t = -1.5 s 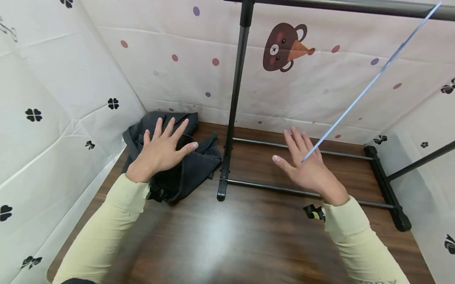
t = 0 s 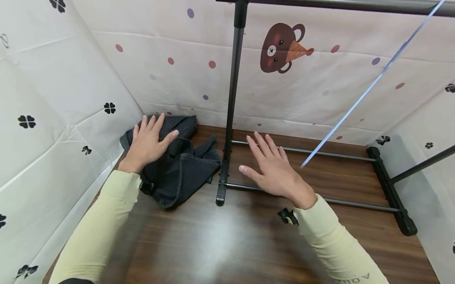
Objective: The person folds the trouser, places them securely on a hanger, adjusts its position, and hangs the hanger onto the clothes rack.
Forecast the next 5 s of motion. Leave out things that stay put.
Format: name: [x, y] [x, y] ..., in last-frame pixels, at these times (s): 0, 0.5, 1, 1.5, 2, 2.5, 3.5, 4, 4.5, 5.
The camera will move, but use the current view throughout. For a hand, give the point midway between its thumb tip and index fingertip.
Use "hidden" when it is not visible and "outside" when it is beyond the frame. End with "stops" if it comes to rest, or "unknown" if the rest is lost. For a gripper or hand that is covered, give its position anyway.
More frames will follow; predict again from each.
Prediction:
left hand: [169, 122] [170, 120] [177, 123] [176, 126] [177, 129] [178, 130] [178, 140] [174, 133] [168, 135] [166, 129]

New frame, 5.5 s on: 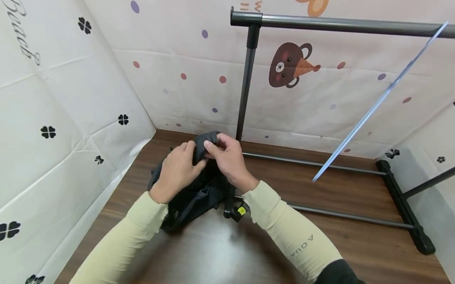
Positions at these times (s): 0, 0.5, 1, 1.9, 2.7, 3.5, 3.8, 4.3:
dark gray denim trousers: [196, 189] [199, 190] [196, 183] [195, 188] [181, 187] [182, 186] [185, 184] [180, 206]
left hand: [200, 156] [196, 153] [180, 152] [173, 158] [157, 154] [152, 143] [170, 137] [209, 169]
right hand: [205, 141] [205, 145] [204, 143] [208, 137] [225, 156] [247, 159] [237, 164] [210, 167]

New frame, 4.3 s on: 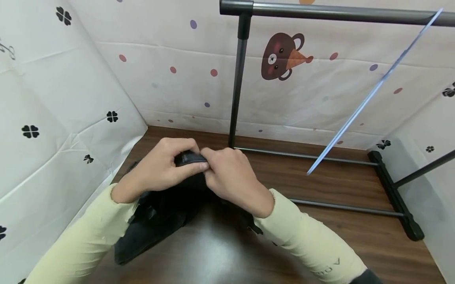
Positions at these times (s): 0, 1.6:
dark gray denim trousers: [171, 205] [201, 174]
left hand: [202, 165] [142, 132]
right hand: [203, 163] [330, 202]

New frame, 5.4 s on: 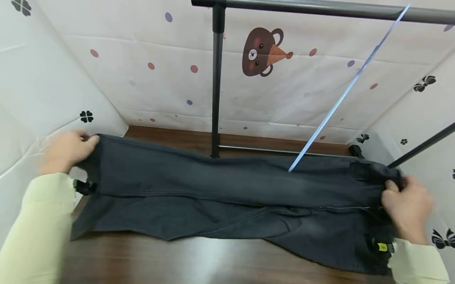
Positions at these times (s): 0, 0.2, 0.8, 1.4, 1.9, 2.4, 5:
dark gray denim trousers: [238, 199] [236, 200] [240, 201] [241, 203] [246, 202] [247, 203] [243, 195]
left hand: [89, 137] [116, 147] [149, 178] [161, 225] [145, 176] unknown

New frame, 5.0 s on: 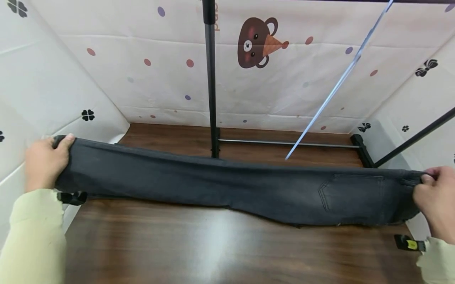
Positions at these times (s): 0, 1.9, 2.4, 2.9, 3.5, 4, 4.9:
dark gray denim trousers: [242, 187] [245, 187] [245, 188] [246, 190] [249, 192] stops
left hand: [60, 143] [98, 178] [97, 175] unknown
right hand: [438, 180] [286, 210] [295, 207] [295, 215] [287, 230] [287, 237] [287, 232]

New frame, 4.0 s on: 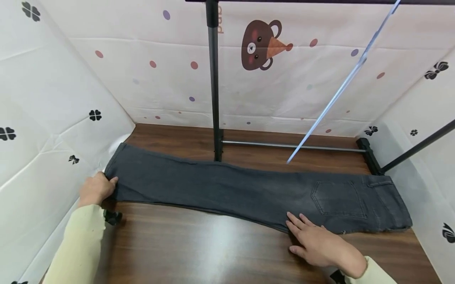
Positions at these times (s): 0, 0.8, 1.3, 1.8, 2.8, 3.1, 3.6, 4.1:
dark gray denim trousers: [255, 196] [254, 195] [254, 196] [254, 195] [259, 192] [260, 191] [263, 190] [270, 192]
left hand: [104, 181] [105, 179] [96, 173] [113, 166] [147, 167] [152, 170] [154, 169] [156, 168]
right hand: [289, 240] [289, 236] [289, 235] [287, 234] [250, 213] [245, 212] [231, 206] [198, 178]

